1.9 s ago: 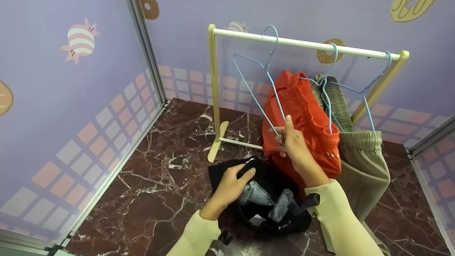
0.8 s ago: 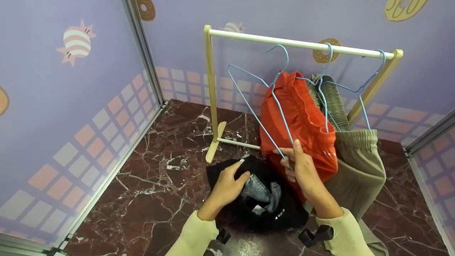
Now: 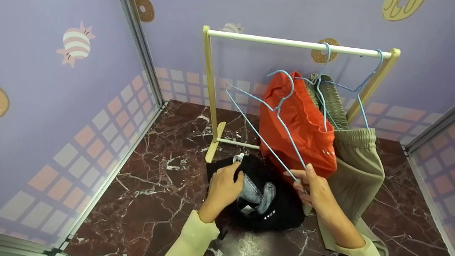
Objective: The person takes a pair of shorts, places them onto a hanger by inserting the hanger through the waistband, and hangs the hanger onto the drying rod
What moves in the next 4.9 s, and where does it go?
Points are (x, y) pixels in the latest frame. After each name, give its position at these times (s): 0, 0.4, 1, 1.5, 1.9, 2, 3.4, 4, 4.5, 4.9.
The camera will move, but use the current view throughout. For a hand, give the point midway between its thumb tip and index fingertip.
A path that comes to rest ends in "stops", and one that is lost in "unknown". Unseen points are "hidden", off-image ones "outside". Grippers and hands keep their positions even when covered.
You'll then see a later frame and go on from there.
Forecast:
light blue wire hanger: (272, 121) (275, 132) (282, 147) (280, 158) (281, 169) (281, 171) (273, 187) (266, 187) (263, 187) (259, 187)
left hand: (240, 164) (233, 163) (226, 161) (223, 160) (221, 162) (221, 162) (225, 164) (230, 165) (235, 167) (240, 171)
right hand: (293, 167) (298, 175) (308, 188) (313, 198) (318, 206) (320, 208) (321, 215) (313, 213) (309, 212) (307, 212)

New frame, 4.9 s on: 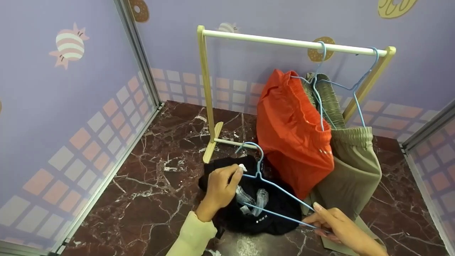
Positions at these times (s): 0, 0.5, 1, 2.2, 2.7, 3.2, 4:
light blue wire hanger: (257, 188) (253, 189) (251, 189) (248, 189) (249, 193) (249, 195) (247, 192)
black shorts: (254, 197) (254, 198) (254, 199) (255, 201) (255, 204) (256, 206) (259, 205)
left hand: (237, 172) (248, 175) (247, 177) (241, 174) (242, 177) (242, 178) (238, 177)
right hand: (304, 212) (301, 210) (298, 209) (304, 193) (285, 195) (281, 197) (284, 200)

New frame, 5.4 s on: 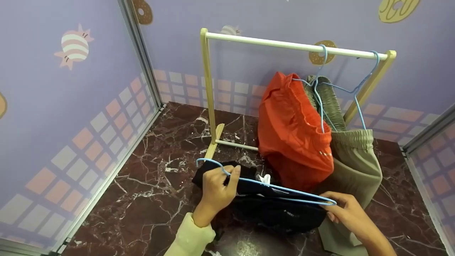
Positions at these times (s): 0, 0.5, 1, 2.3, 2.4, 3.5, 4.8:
light blue wire hanger: (243, 185) (245, 183) (247, 183) (254, 187) (254, 188) (253, 190) (268, 180)
left hand: (231, 172) (234, 174) (236, 176) (245, 180) (246, 180) (246, 181) (224, 170)
right hand: (315, 199) (323, 192) (323, 191) (306, 187) (303, 189) (284, 206) (313, 209)

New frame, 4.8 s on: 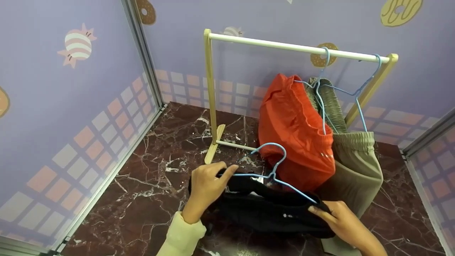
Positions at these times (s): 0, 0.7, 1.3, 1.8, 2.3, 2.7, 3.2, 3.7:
light blue wire hanger: (269, 181) (272, 178) (289, 156) (294, 133) (289, 111) (282, 98) (274, 84) hidden
black shorts: (262, 209) (266, 209) (280, 201) (281, 184) (276, 167) (272, 152) (264, 140) hidden
left hand: (225, 170) (233, 159) (235, 152) (242, 164) (247, 171) (249, 173) (249, 174) unknown
right hand: (314, 211) (317, 212) (319, 200) (319, 184) (308, 163) (301, 149) (289, 131) unknown

